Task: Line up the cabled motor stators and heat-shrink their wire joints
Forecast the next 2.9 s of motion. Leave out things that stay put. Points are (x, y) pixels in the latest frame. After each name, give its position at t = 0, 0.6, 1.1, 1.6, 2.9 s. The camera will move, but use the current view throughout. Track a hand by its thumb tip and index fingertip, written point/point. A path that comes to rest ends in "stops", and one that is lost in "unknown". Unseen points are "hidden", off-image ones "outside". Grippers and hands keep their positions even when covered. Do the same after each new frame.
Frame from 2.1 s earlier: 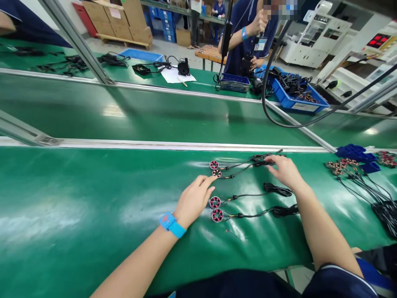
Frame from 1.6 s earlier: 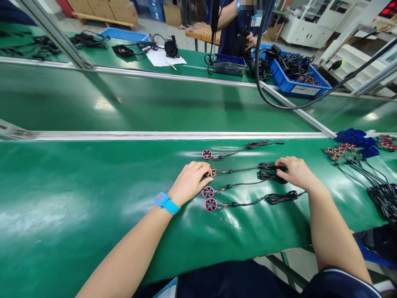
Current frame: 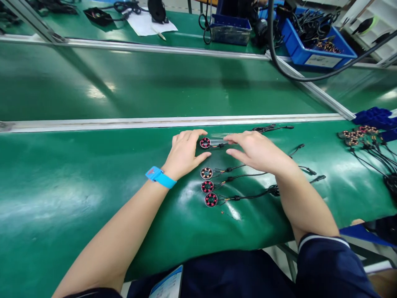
red motor stator with black cable: (205, 142) (201, 145) (202, 147) (208, 151) (207, 161)
left hand: (208, 153)/(206, 136) (201, 148)/(204, 136) (200, 153)/(204, 136) (206, 156)/(211, 144) (212, 164)/(209, 163)
right hand: (228, 151)/(222, 140) (216, 153)/(213, 142) (220, 152)/(211, 141) (218, 147)/(217, 149) (286, 160)/(283, 157)

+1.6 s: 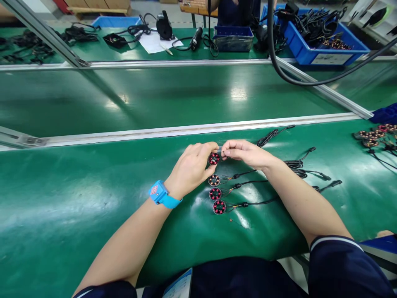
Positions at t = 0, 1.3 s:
red motor stator with black cable: (214, 158) (214, 167)
left hand: (213, 163)/(217, 151) (219, 171)/(215, 169)
right hand: (224, 153)/(223, 155) (295, 164)/(292, 161)

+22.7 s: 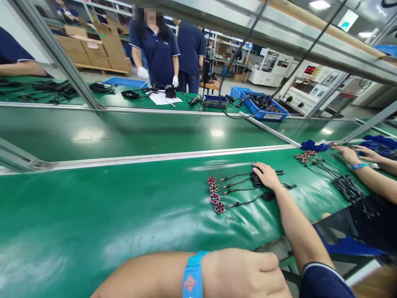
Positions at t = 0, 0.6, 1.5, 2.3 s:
left hand: outside/(289, 297) (176, 201)/(170, 197) (217, 216)/(218, 207) (215, 213)/(216, 209)
right hand: (255, 166)/(253, 166) (254, 168)/(253, 168) (254, 168)/(253, 168) (267, 196)/(262, 167)

